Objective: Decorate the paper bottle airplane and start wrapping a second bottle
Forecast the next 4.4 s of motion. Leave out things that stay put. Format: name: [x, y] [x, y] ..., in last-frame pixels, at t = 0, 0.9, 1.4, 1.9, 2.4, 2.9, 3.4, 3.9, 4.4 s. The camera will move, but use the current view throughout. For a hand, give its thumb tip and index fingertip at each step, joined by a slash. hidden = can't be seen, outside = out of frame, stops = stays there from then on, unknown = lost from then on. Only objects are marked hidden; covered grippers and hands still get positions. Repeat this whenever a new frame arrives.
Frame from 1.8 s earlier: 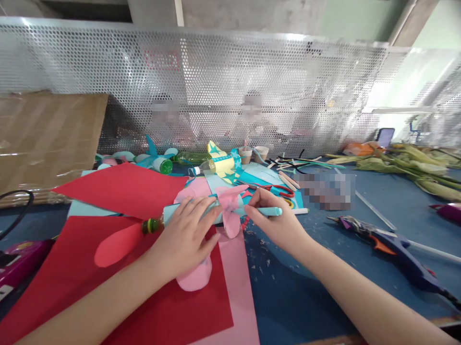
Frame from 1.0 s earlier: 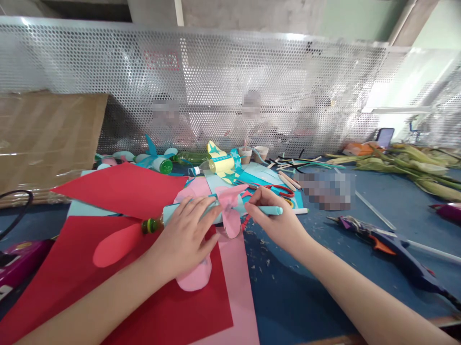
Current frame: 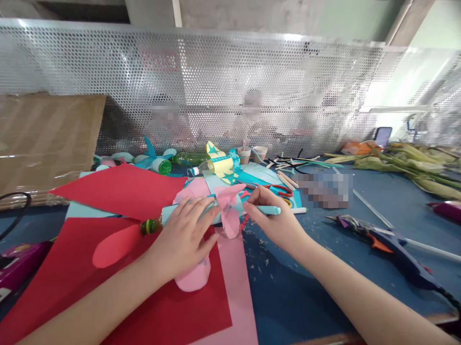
light blue marker pen: [261, 209] [271, 205] [266, 206] stops

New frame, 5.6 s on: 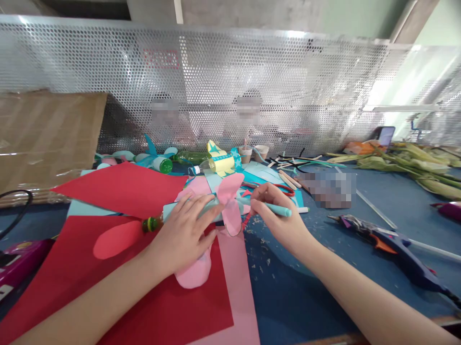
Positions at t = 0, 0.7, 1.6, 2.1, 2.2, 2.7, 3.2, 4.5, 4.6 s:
light blue marker pen: [272, 208] [266, 207] [264, 207] [263, 208] [265, 207] [264, 208] stops
right hand: [251, 202]/[255, 203] [247, 199]/[257, 206] [246, 201]/[258, 206] [245, 201]/[257, 206] [246, 202]/[257, 206] [247, 202]/[258, 206] [244, 201]/[255, 207] stops

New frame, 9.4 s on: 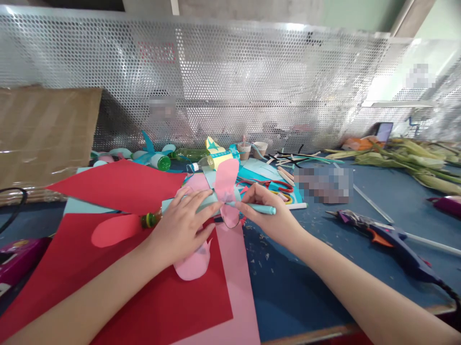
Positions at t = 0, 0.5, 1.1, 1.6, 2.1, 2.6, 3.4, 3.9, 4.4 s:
light blue marker pen: [256, 207] [255, 207] [256, 206] [257, 206] [257, 206] [258, 206] [277, 190] [276, 196] [263, 196]
left hand: [213, 221]/[221, 205] [212, 221]/[220, 205] [212, 221]/[220, 205] [212, 221]/[221, 205] [212, 220]/[221, 205] [212, 221]/[221, 206] [193, 194]/[199, 179] [169, 195]/[171, 195] [172, 210]/[182, 193]
right hand: [237, 204]/[248, 207] [237, 204]/[247, 207] [236, 202]/[248, 207] [238, 202]/[249, 207] [237, 202]/[249, 205] [238, 201]/[250, 207] [271, 173]/[273, 189] [258, 180]/[263, 189] [247, 192]/[253, 195]

